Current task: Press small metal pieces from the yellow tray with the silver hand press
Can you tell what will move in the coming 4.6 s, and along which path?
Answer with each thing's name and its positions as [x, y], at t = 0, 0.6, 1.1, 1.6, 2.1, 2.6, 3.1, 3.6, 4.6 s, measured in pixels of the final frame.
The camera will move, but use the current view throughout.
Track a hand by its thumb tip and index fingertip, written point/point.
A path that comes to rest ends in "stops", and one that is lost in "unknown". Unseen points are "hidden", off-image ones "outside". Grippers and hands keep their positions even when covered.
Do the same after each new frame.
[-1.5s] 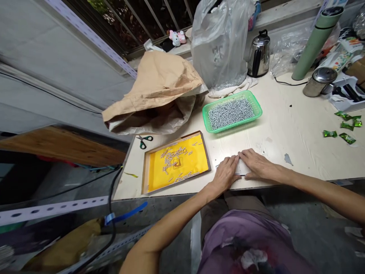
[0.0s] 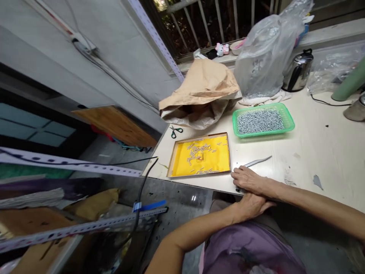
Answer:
silver hand press: [246, 174] [245, 176] [246, 173] [249, 174] [250, 175] [248, 176] [253, 173] [262, 174] [249, 174]
small metal piece: hidden hidden [222, 161] [241, 180] [240, 182] [240, 182] hidden hidden hidden
left hand: [274, 205]/[273, 187] [213, 150]/[215, 152] [222, 162]/[221, 162] [242, 181]/[238, 184] [244, 184]/[238, 185] [243, 183]/[238, 186] [254, 184]/[254, 176] [261, 178]/[260, 175] [269, 196]/[272, 188]
right hand: [238, 185]/[237, 187] [259, 126]/[254, 118] [262, 184]/[257, 181] [269, 186]/[259, 182] [263, 187]/[259, 180] [262, 187]/[258, 160] [262, 181]/[262, 171] [265, 176]/[266, 175] [243, 178]/[244, 180]

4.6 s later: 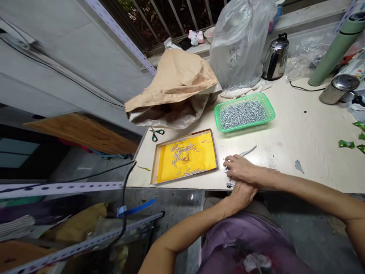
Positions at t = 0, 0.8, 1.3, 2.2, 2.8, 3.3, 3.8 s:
silver hand press: [237, 169] [232, 170] [232, 170] [238, 170] [237, 172] [240, 169] [249, 169]
left hand: [257, 187]/[260, 178] [202, 142]/[205, 143] [197, 143]/[200, 146] [233, 179]/[228, 183] [235, 183]/[229, 185] [238, 181]/[237, 178] [251, 174]/[252, 164]
right hand: [231, 173]/[232, 175] [243, 118]/[240, 111] [251, 166]/[246, 165] [258, 177]/[250, 174] [252, 181]/[244, 155] [252, 175]/[252, 166] [259, 172]/[255, 164]

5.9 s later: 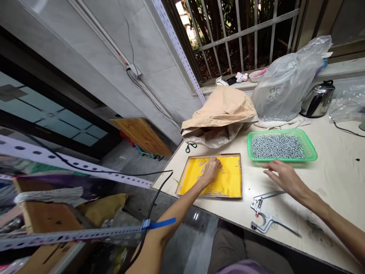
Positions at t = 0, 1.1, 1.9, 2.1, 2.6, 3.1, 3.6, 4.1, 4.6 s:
silver hand press: [264, 212] [267, 211] [268, 213] [268, 212] [269, 212] [280, 213] [282, 214] [266, 210] [262, 206]
left hand: [221, 164]/[221, 167] [256, 216]/[251, 218] [262, 225]/[252, 225] [263, 226]/[253, 226] [256, 219]/[252, 223] [281, 224]/[285, 202] [285, 216]/[281, 213] [297, 253]/[297, 231] [295, 251]/[294, 227]
right hand: [266, 169]/[262, 170] [274, 211]/[267, 206] [284, 228]/[280, 220] [283, 232]/[278, 197] [284, 223]/[284, 209] [292, 231]/[289, 207] [293, 215]/[292, 219] [290, 196]/[290, 196] [252, 215]/[251, 219]

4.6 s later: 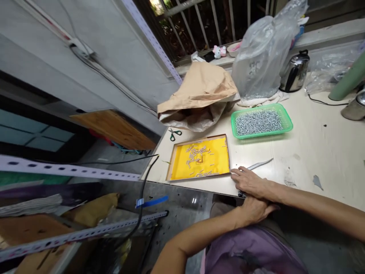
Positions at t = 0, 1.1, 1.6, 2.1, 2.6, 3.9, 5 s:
silver hand press: [246, 176] [248, 178] [249, 180] [248, 179] [247, 179] [247, 179] [259, 177]
left hand: [273, 203]/[273, 187] [237, 181]/[236, 183] [244, 188]/[239, 192] [245, 189]/[240, 192] [245, 189]/[239, 192] [241, 187]/[237, 192] [261, 178]/[260, 177]
right hand: [239, 185]/[238, 188] [266, 187]/[262, 187] [271, 191]/[263, 190] [263, 192]/[260, 169] [263, 190]/[258, 161] [264, 186]/[262, 172] [267, 178]/[266, 178]

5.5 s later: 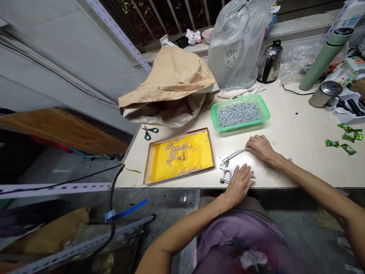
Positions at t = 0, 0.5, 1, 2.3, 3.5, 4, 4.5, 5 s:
silver hand press: [230, 165] [230, 166] [229, 167] [230, 167] [234, 168] [243, 168] [246, 168] [234, 168]
left hand: [253, 182]/[255, 173] [251, 183]/[255, 171] [206, 154]/[210, 152] [226, 174]/[222, 178] [231, 179]/[226, 185] [244, 173]/[246, 158] [245, 171]/[244, 168] [259, 192]/[259, 176]

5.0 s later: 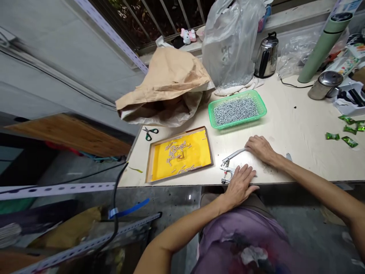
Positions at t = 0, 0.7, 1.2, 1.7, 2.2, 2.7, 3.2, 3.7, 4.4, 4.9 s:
silver hand press: [231, 165] [226, 163] [229, 162] [230, 159] [234, 160] [234, 161] [234, 164] [234, 163] [243, 164] [243, 161]
small metal piece: hidden hidden hidden [184, 154] [228, 165] [228, 169] [228, 172] [228, 173] hidden hidden
left hand: [257, 187]/[256, 172] [258, 182]/[257, 166] [181, 153]/[184, 155] [186, 156]/[188, 157] [228, 166]/[226, 168] [232, 170]/[227, 173] [234, 174]/[229, 178] [233, 173]/[227, 179] [245, 170]/[247, 155] [246, 163]/[245, 161]
right hand: [247, 149]/[247, 150] [213, 168]/[214, 171] [234, 115]/[232, 108] [244, 160]/[240, 158] [252, 166]/[247, 167] [253, 167]/[248, 169] [248, 173]/[243, 154] [249, 169]/[244, 151] [251, 172]/[247, 155] [250, 158]/[251, 161]

